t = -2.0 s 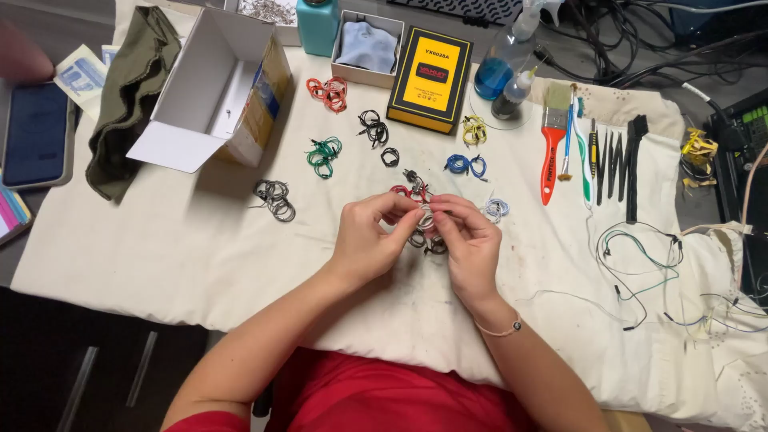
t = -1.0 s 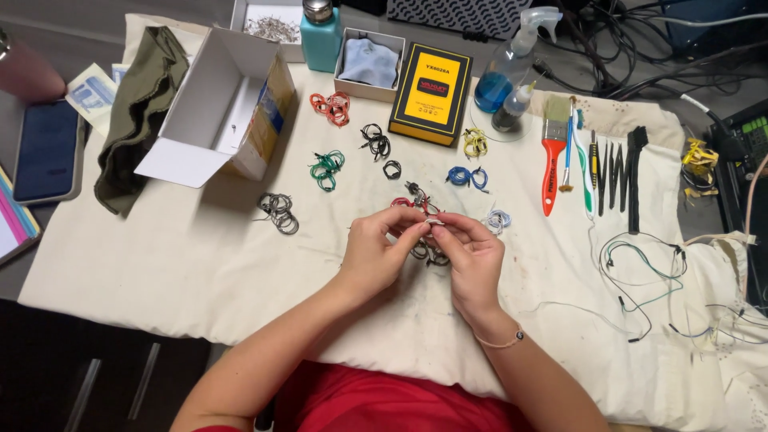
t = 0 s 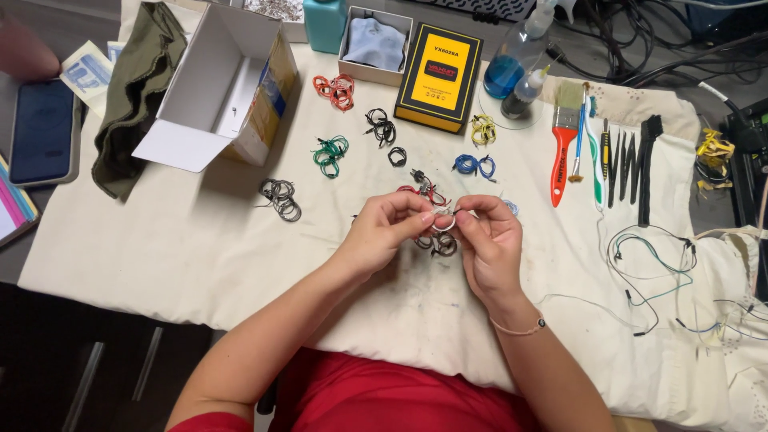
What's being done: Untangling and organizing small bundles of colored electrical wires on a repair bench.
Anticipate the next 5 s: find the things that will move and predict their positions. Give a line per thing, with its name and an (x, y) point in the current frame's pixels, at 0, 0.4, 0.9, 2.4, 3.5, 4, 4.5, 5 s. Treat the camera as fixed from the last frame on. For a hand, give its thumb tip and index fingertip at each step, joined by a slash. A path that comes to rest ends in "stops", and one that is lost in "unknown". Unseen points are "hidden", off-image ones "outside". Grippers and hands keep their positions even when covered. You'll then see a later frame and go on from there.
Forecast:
white jumper wire: (444, 220) (447, 220) (424, 231) (561, 192) (514, 204) stops
tangle of multicolored wires: (718, 298) (718, 298) (718, 298) (718, 298) (718, 298) (718, 298) (718, 298) outside
left hand: (434, 216)/(439, 212) (443, 224)/(446, 219) (416, 218)/(414, 221) (221, 106)/(244, 111) (317, 132)/(327, 131) (349, 150)/(353, 149) (399, 196)/(402, 189) (467, 259)/(468, 246)
right hand: (460, 215)/(465, 206) (464, 207)/(461, 198) (430, 240)/(425, 239) (565, 175)/(566, 172) (520, 194)/(517, 191) (477, 336)/(463, 310) (719, 320)/(733, 312) (681, 238)/(693, 239)

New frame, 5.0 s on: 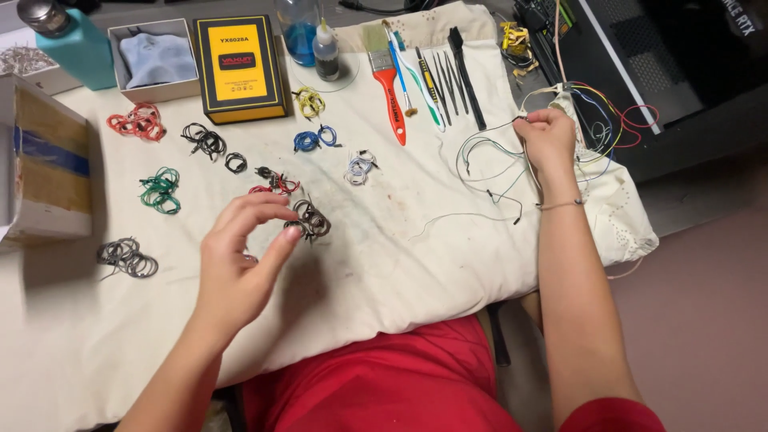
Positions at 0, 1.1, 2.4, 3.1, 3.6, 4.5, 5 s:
brown jumper wire: (518, 124) (506, 137) (457, 131) (386, 192) (384, 248) (365, 277) (393, 252)
tangle of multicolored wires: (582, 134) (570, 170) (523, 144) stops
left hand: (296, 228)/(294, 215) (498, 139)/(505, 140) (448, 136)/(455, 125) (330, 214)/(330, 206) (310, 322)/(318, 342) (312, 246)/(317, 217) (349, 326)/(362, 349)
right hand: (517, 122)/(527, 119) (517, 127)/(519, 126) (488, 132)/(473, 118) (454, 181)/(442, 186) (449, 191)/(469, 199) (429, 357)/(438, 341) (460, 132)/(449, 148)

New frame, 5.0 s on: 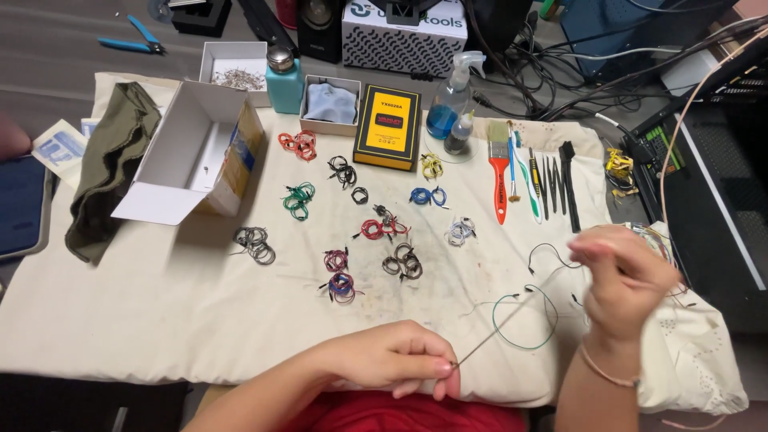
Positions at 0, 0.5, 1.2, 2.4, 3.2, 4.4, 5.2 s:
brown jumper wire: (506, 318) (419, 293) (415, 292) (440, 349) (395, 274) (395, 242) (398, 241)
left hand: (452, 371)/(454, 397) (381, 255)/(399, 254) (415, 288)/(430, 301) (450, 365)/(443, 377) (395, 268)/(385, 246) (389, 244)/(393, 239) (391, 239)/(393, 235)
right hand: (591, 235)/(577, 245) (450, 332)/(452, 323) (417, 319)/(416, 316) (446, 350)/(441, 348) (399, 278)/(397, 275) (402, 246)/(398, 239) (404, 241)/(406, 235)

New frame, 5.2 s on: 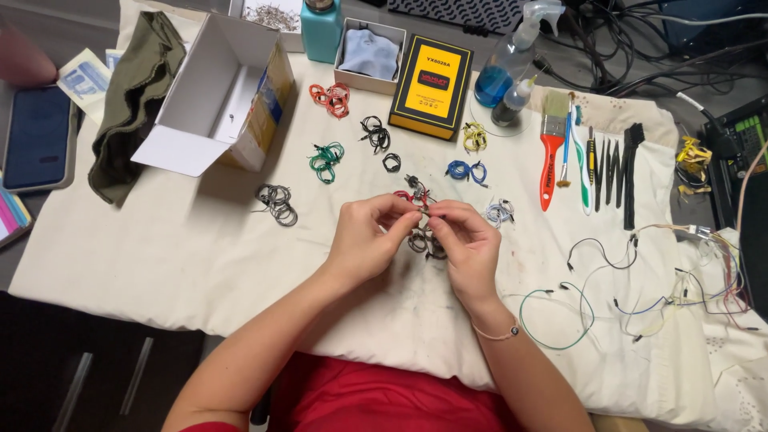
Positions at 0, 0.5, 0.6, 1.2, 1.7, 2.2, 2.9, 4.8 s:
brown jumper wire: (424, 216) (431, 220) (435, 217) (430, 220) (432, 215) (433, 226) (423, 226) (433, 248)
left hand: (416, 214)/(419, 210) (426, 219)/(428, 212) (427, 220)/(428, 212) (423, 212)/(427, 209) (419, 214)/(423, 211) (416, 227)/(420, 224) (412, 232)/(418, 226) (523, 324)/(530, 309)
right hand: (429, 217)/(433, 211) (449, 209)/(453, 198) (448, 212)/(443, 200) (437, 223)/(428, 225) (446, 217)/(445, 213) (447, 219)/(444, 222) (427, 224)/(428, 216) unknown

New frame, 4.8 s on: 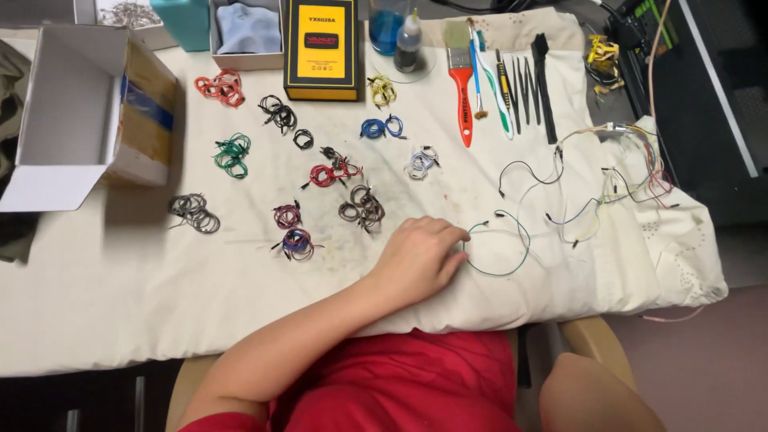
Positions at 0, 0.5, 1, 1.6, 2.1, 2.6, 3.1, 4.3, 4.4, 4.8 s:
green jumper wire: (497, 244) (505, 249) (536, 223) (421, 205) (383, 168) (343, 89) (374, 165) (357, 209) (352, 217) (278, 168)
left hand: (458, 253)/(463, 238) (488, 228)/(491, 216) (517, 216)/(514, 216) (338, 207)/(348, 225) (309, 218)/(311, 231) (319, 214)/(339, 208) (317, 210)/(328, 231) (349, 236)/(352, 250) (344, 244)/(347, 261) (284, 185)/(287, 158)

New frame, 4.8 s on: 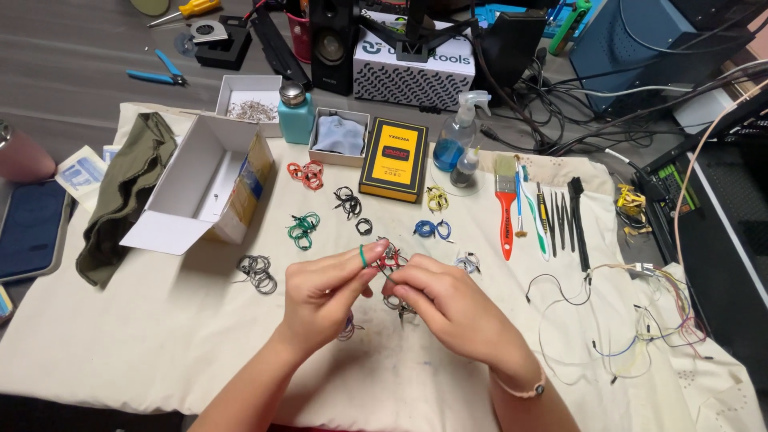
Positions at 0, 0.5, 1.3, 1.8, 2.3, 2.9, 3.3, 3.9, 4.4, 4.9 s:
green jumper wire: (372, 260) (417, 312) (376, 263) (397, 294) (360, 254) (366, 261) (390, 288) (392, 333) (396, 345) (389, 315)
left hand: (371, 274)/(380, 254) (408, 322)/(409, 331) (379, 269)/(376, 273) (395, 310)/(410, 315) (364, 267)/(376, 251) (357, 262)/(374, 267) (385, 291)/(392, 310) (388, 341)/(396, 352) (399, 357)/(398, 365) (392, 326)/(379, 330)
right hand: (397, 289)/(388, 298) (433, 309)/(422, 311) (413, 295)/(416, 295) (421, 264)/(411, 260) (384, 283)/(385, 276) (400, 296)/(393, 297) (398, 294)/(392, 283) (396, 330)/(396, 332) (396, 337)/(401, 340) (393, 306)/(393, 311)

